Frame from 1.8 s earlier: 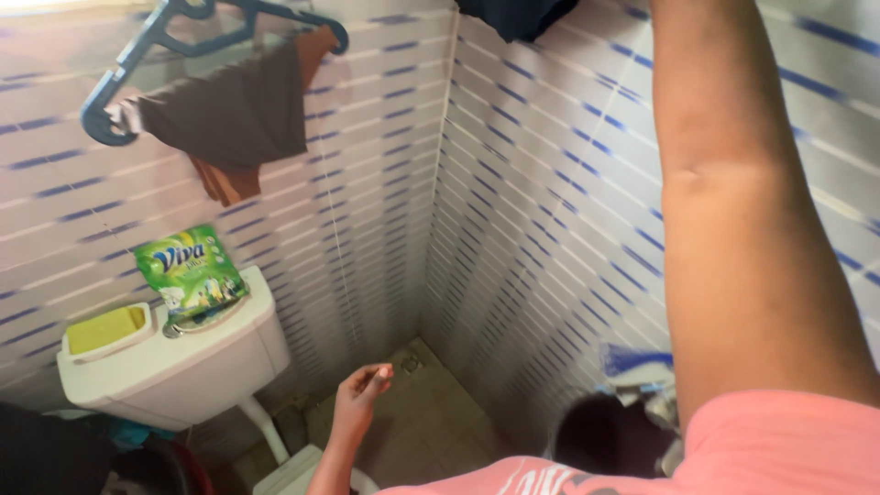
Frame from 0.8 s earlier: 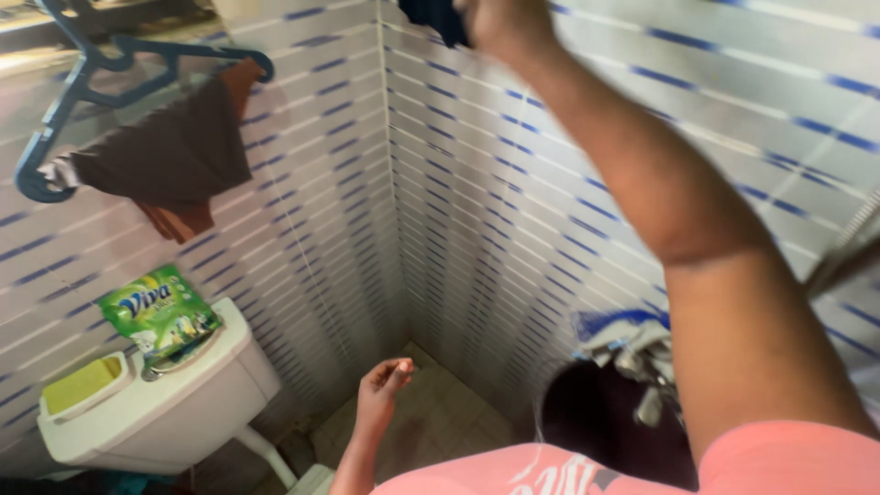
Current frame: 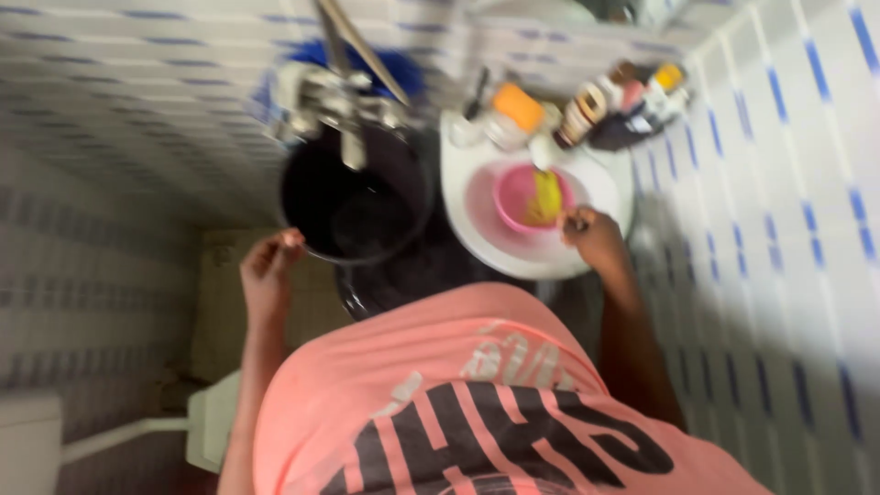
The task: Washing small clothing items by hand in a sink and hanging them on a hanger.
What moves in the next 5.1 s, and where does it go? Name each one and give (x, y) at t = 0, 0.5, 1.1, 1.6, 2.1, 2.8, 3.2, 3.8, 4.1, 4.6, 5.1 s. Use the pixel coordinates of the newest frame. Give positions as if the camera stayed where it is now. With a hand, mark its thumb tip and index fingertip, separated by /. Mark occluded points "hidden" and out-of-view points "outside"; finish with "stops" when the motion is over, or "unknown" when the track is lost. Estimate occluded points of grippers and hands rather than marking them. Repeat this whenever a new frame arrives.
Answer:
yellow underwear: (545, 198) (529, 151) (546, 114) (565, 123) (527, 146) (515, 135) (502, 142) (505, 136) (527, 137) (529, 148) (505, 153)
left hand: (288, 239)/(292, 234) (350, 205)/(353, 200) (439, 157)/(438, 152) (504, 104)/(503, 91) (470, 111)/(467, 104) (455, 93)/(445, 86) (483, 109)/(486, 114) (462, 94)/(460, 78) (483, 103)/(489, 95) (479, 137)/(483, 130) (394, 196)/(404, 194)
right hand: (562, 222)/(561, 222) (534, 152)/(534, 153) (558, 85)/(560, 74) (572, 88)/(580, 77) (603, 146)/(602, 132) (617, 152)/(609, 148) (565, 169)/(566, 150) (563, 175)/(570, 169) (584, 180)/(591, 166) (549, 113)/(547, 112) (501, 171)/(497, 161)

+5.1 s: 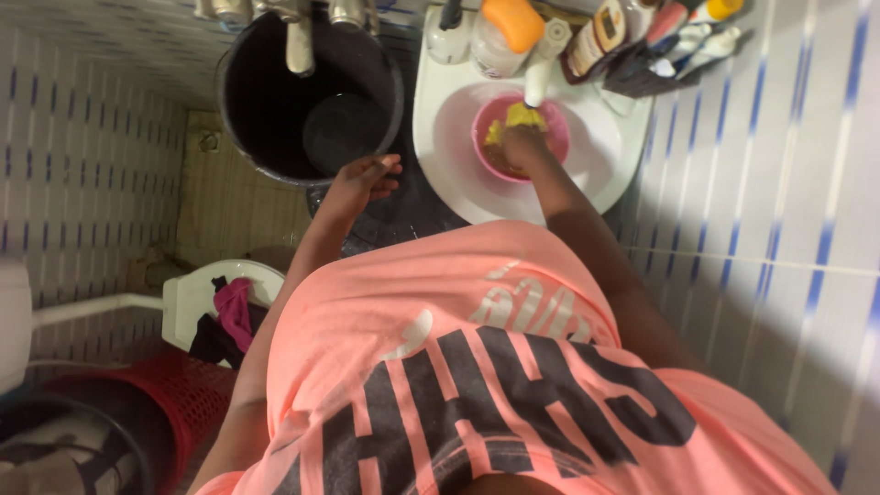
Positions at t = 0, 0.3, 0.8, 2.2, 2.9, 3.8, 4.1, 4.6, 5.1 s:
yellow underwear: (514, 127) (519, 147) (529, 138) (557, 100) (511, 122) (509, 120) (539, 110) hidden hidden
left hand: (384, 159)/(397, 157) (374, 166)/(386, 165) (387, 159)/(398, 157) (509, 132)/(506, 104) (493, 129)/(500, 110) (506, 134)/(500, 96) (495, 129)/(534, 95) (534, 102)/(543, 84) (522, 115)/(523, 117)
right hand: (508, 144)/(505, 133) (526, 148)/(526, 145) (571, 127)/(568, 116) (637, 87)/(632, 82) (518, 145)/(518, 126) (500, 151)/(497, 104) (514, 137)/(514, 124) (515, 129)/(519, 121) (520, 120)/(530, 122)

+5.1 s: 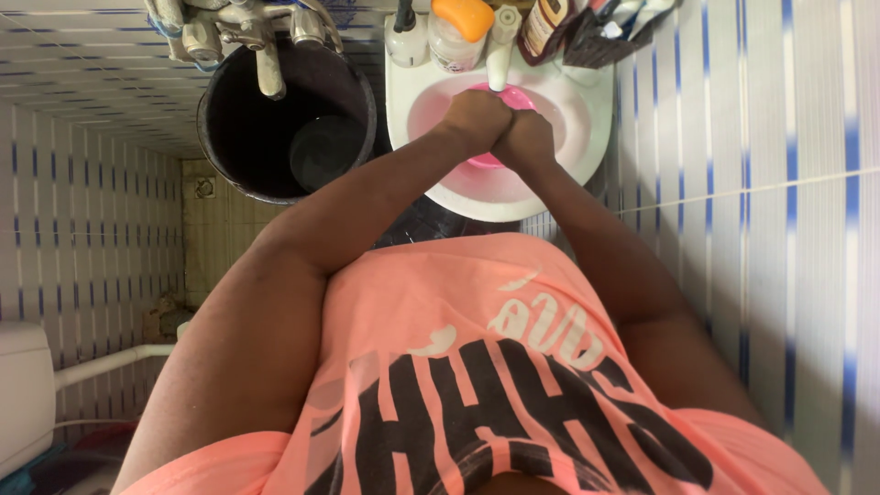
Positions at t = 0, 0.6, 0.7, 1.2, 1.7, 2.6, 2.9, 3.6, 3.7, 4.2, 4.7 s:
yellow underwear: hidden hidden (499, 125) (484, 126) (430, 162) (420, 126) (389, 119) (368, 110) (374, 122) (441, 146) (450, 103)
left hand: (491, 124)/(493, 125) (485, 134)/(486, 129) (483, 133)/(486, 126) (475, 139)/(469, 102) (406, 136)/(425, 120) (316, 95)/(315, 64) (361, 115)/(343, 50) (318, 100)/(314, 35) (335, 105)/(318, 41) (385, 173)/(393, 128) (416, 181)/(419, 146)
right hand: (490, 129)/(500, 129) (486, 131)/(497, 129) (489, 129)/(497, 127) (498, 144)/(499, 117) (460, 149)/(455, 133) (556, 115)/(539, 101) (485, 160)/(483, 161) (424, 178)/(417, 152) (444, 151)/(442, 133) (486, 77)/(475, 71) (520, 18)/outside

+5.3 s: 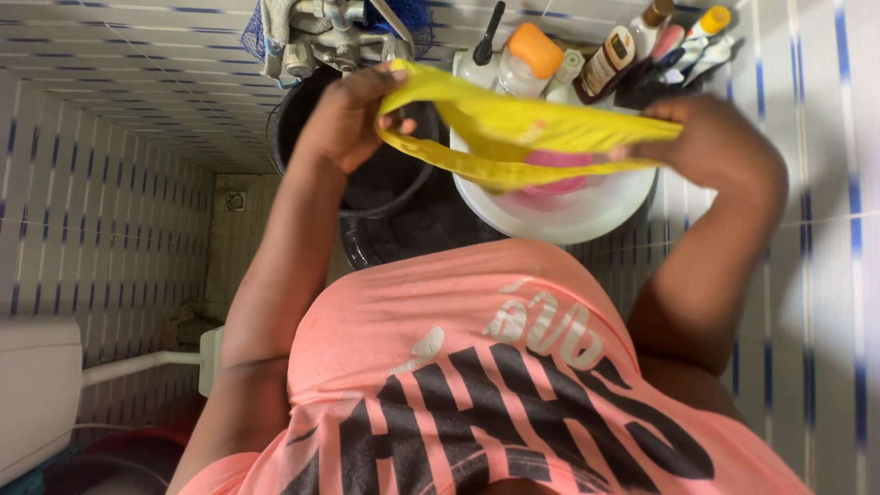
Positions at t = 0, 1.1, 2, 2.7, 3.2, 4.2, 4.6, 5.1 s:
yellow underwear: (516, 131) (474, 103) (540, 110) (538, 133) (480, 159) (512, 150) (543, 145) (599, 123)
left hand: (394, 75)/(414, 77) (457, 81)/(442, 4) (485, 145)/(481, 138) (453, 164)/(484, 143) (453, 123)/(477, 67) (470, 118)/(488, 72) (490, 190)/(508, 171) (456, 179)/(472, 149)
right hand: (627, 139)/(644, 118) (476, 157)/(468, 140) (575, 67)/(582, 9) (603, 72)/(595, 68) (532, 126)/(516, 126) (544, 105)/(537, 109) (594, 81)/(590, 63) (753, 68)/(747, 35)

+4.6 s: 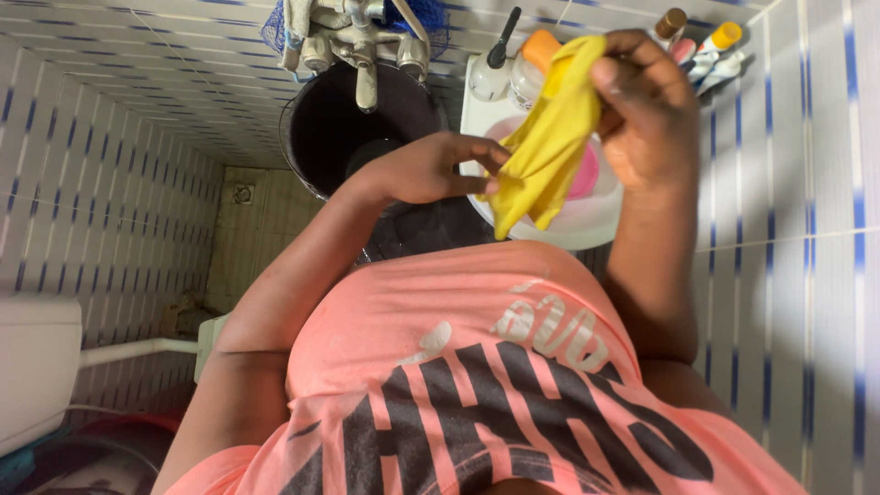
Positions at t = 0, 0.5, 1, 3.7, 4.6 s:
yellow underwear: (550, 138) (608, 115) (465, 102) outside (60, 88)
left hand: (495, 184)/(514, 164) (460, 172)/(477, 142) (289, 75)/(306, 37) outside (2, 81)/outside
right hand: (605, 71)/(600, 54) (769, 58)/(763, 25) (632, 108)/(642, 75) unknown

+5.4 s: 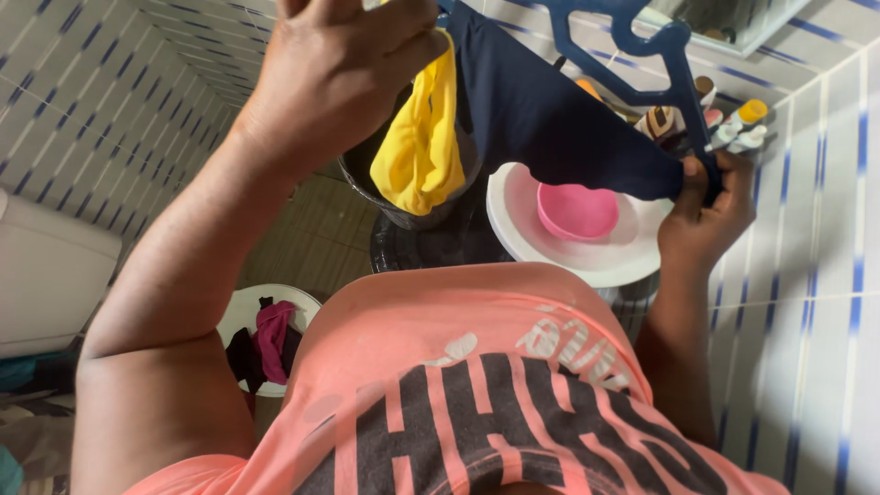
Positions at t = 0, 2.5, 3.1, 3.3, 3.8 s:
yellow underwear: (421, 138) (529, 152) (562, 141) (548, 155) (526, 131)
blue plastic hanger: (626, 48) hidden (507, 11) (510, 18) (553, 29)
navy underwear: (550, 117) (502, 48) (521, 78) (508, 84) (522, 86)
left hand: (418, 63)/(429, 38) (408, 27)/(397, 10) (418, 56)/(424, 38) (428, 69)/(432, 44) (441, 97)/(447, 74)
right hand: (697, 161)/(706, 163) (679, 235)/(667, 216) (666, 77)/(687, 61) (635, 43)/(659, 30) (646, 47)/(684, 12)

